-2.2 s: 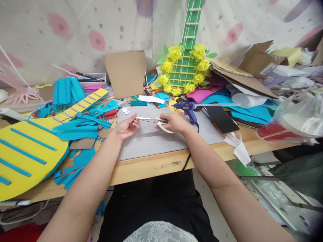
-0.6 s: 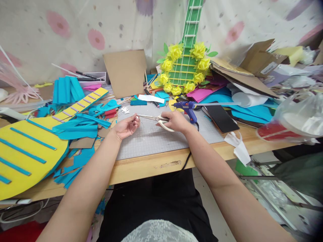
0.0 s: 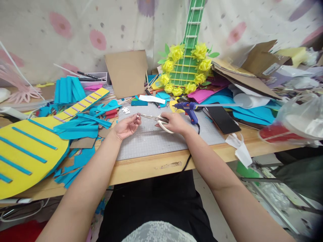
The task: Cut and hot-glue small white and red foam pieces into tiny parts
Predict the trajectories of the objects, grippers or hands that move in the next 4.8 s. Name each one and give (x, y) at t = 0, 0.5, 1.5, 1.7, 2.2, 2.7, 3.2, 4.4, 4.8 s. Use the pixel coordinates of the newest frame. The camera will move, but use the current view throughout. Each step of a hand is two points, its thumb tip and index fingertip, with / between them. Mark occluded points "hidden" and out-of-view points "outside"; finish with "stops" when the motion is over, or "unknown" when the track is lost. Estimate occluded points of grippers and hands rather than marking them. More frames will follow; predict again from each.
left hand: (136, 116)/(138, 114) (136, 117)/(138, 115) (136, 117)/(137, 116) (136, 117)/(137, 116) (136, 117)/(138, 115) (138, 116)/(138, 116) (139, 116)/(137, 111) (132, 115)/(131, 111) (132, 115)/(130, 111)
right hand: (156, 125)/(163, 123) (156, 127)/(163, 126) (157, 126)/(165, 125) (157, 126)/(165, 125) (157, 127)/(164, 126) (159, 120)/(164, 120) (162, 119)/(164, 116) (150, 124)/(156, 121) (151, 124)/(156, 119)

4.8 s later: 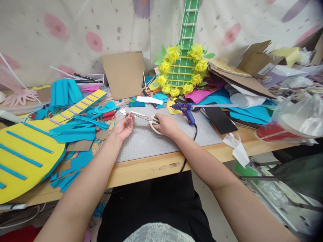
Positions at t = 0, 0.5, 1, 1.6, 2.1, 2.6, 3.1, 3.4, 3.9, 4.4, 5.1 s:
white-handled scissors: (149, 120) (150, 120) (150, 119) (155, 117) (153, 119) (151, 118) (151, 117) (152, 116) (156, 111) (161, 118) (161, 118)
right hand: (148, 125)/(154, 120) (150, 123)/(155, 119) (153, 121)/(155, 118) (153, 122)/(159, 120) (153, 122)/(158, 119) (153, 122)/(157, 120) (155, 122)/(157, 120) (155, 121)/(156, 120) (156, 121)/(159, 117) (147, 114)/(152, 108) (136, 117)/(143, 110)

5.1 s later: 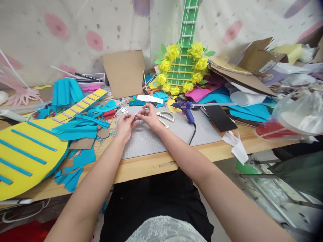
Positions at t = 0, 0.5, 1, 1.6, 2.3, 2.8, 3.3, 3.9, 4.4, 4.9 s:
small white foam piece: (136, 116) (136, 115) (136, 116) (135, 116) (132, 115) (132, 113) (108, 108) hidden hidden hidden
left hand: (135, 114)/(131, 115) (136, 114)/(132, 116) (135, 115)/(131, 116) (134, 114)/(129, 115) (134, 116)/(128, 114) (137, 116)/(130, 113) (114, 113)/(105, 106) (120, 116)/(123, 108) (120, 113)/(122, 107) (141, 119)/(140, 112)
right hand: (136, 115)/(143, 108) (137, 115)/(145, 108) (137, 115)/(145, 108) (138, 114)/(147, 109) (141, 118)/(141, 116) (137, 122)/(140, 123) (134, 123)/(137, 123) (137, 122)/(139, 123) (137, 122)/(138, 123) (158, 117)/(158, 113)

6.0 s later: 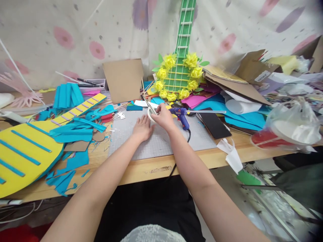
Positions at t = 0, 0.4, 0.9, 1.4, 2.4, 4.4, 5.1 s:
white-handled scissors: (150, 109) (149, 110) (148, 118) (149, 118) (158, 117) stops
red foam rectangle: (106, 120) (106, 120) (106, 120) (106, 120) (106, 120) (138, 115) (139, 114)
red foam rectangle: (107, 116) (107, 116) (107, 116) (107, 116) (107, 116) (139, 114) (136, 114)
long blue foam strip: (90, 124) (90, 124) (90, 124) (93, 121) (100, 115) hidden (89, 123)
left hand: (154, 125)/(150, 117) (118, 129)/(119, 126) (129, 133)/(130, 124) (107, 117)/(107, 120) (103, 116)/(103, 119) unknown
right hand: (152, 114)/(156, 111) (151, 116)/(154, 112) (153, 121)/(152, 119) (155, 121)/(152, 119) (122, 115)/(124, 115) (144, 112)/(143, 114) (142, 114)/(144, 115)

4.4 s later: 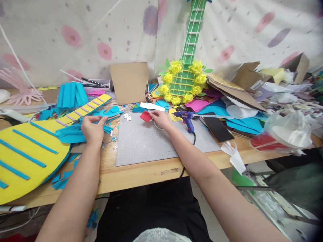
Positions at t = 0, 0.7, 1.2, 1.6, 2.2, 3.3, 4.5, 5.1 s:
red foam rectangle: (146, 117) (148, 116) (150, 125) (149, 126) (149, 126) (150, 124) (152, 124) (148, 123)
red foam rectangle: (146, 116) (144, 116) (145, 123) (145, 125) hidden (146, 119) (144, 116) (144, 116)
right hand: (150, 114)/(149, 116) (149, 116)/(151, 117) (147, 121)/(148, 111) (147, 123)/(147, 115) (148, 122)/(148, 115) (153, 121)/(150, 113) (156, 121)/(152, 113) (151, 120)/(148, 113)

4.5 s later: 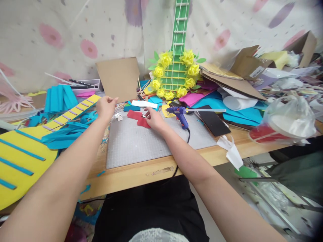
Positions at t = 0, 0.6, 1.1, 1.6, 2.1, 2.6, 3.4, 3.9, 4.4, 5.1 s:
blue hot glue gun: (179, 113) (179, 113) (179, 113) (179, 113) (179, 114) (182, 107) (153, 115) (148, 119) stops
small white foam stick: hidden hidden (116, 103) (127, 116) (126, 116) (125, 116) (128, 118) stops
red foam rectangle: (143, 123) (138, 123) (136, 124) (140, 126) stops
left hand: (117, 99)/(116, 103) (114, 120)/(114, 119) (116, 110)/(116, 109) (129, 121)/(128, 120) (128, 120)/(127, 119) (127, 120)/(126, 120) (129, 121)/(129, 122) stops
right hand: (148, 120)/(144, 111) (142, 119)/(139, 112) (141, 121)/(138, 113) (146, 117)/(147, 113) (178, 121)/(184, 121) (177, 108)/(176, 110) (147, 118)/(149, 118) (143, 123)/(145, 121) (142, 124)/(144, 122) (143, 123)/(145, 119)

